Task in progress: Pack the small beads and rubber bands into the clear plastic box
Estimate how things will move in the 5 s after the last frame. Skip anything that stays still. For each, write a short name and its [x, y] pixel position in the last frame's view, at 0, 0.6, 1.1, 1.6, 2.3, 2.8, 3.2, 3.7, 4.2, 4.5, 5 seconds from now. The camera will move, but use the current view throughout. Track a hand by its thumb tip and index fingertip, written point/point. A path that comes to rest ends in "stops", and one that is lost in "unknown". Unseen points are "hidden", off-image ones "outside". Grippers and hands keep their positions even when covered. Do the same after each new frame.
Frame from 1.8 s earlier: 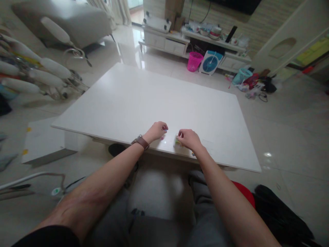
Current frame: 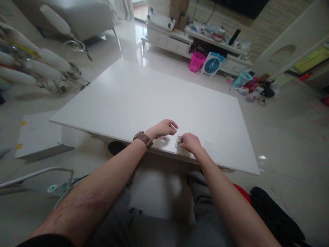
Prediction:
left hand: [176, 134]/[178, 130] [176, 133]/[178, 129] [176, 133]/[179, 129] [177, 133]/[179, 129] [176, 131]/[177, 130] [174, 131]/[176, 130] [167, 131]/[172, 131] [165, 132]/[170, 132] [164, 137]/[167, 139] [163, 139]/[166, 142] [171, 137]/[175, 135]
right hand: [183, 144]/[181, 144] [180, 132]/[178, 132] [177, 134]/[176, 134] [178, 132]/[176, 133] [179, 144]/[179, 144] [180, 144]/[180, 145] [180, 144]/[180, 144] [179, 144]/[179, 145] [182, 142]/[181, 142] [182, 142]/[182, 141] [182, 138]/[180, 138]

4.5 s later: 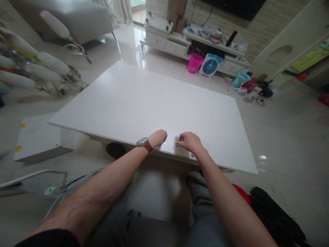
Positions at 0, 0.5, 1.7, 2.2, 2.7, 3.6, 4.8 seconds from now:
left hand: [161, 140]/[164, 143] [169, 138]/[173, 136] [171, 136]/[175, 132] stops
right hand: [180, 142]/[180, 142] [180, 138]/[177, 138] [179, 144]/[180, 144] [177, 145]/[178, 146] [177, 146]/[178, 146] [175, 137]/[174, 137] [177, 146]/[177, 146]

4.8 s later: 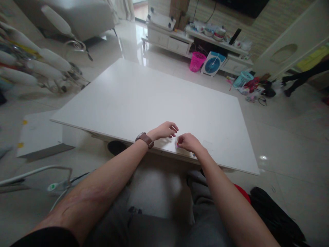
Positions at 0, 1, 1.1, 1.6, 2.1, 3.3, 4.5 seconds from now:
clear plastic box of colorful beads: [180, 143] [180, 143] [180, 143] [182, 143] [182, 143] [181, 143] [199, 121]
clear plastic lid: [208, 147] hidden hidden [205, 147] [193, 139] [183, 141] [204, 116]
left hand: [175, 134]/[178, 133] [175, 134]/[177, 133] [174, 136]/[177, 134] [176, 150]/[178, 138] [182, 149]/[183, 129] [179, 149]/[179, 140] [191, 113]/[194, 124]
right hand: [179, 145]/[179, 145] [188, 137]/[188, 137] [196, 136]/[195, 134] [204, 153]/[202, 141] [192, 144]/[192, 130] [185, 150]/[183, 140] [202, 123]/[200, 119]

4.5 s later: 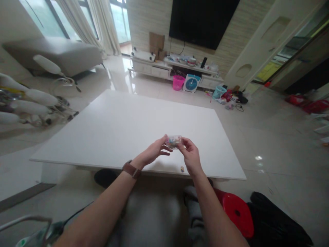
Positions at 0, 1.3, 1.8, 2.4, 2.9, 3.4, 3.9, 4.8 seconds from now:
right hand: [177, 142]/[177, 139] [180, 135]/[176, 133] stops

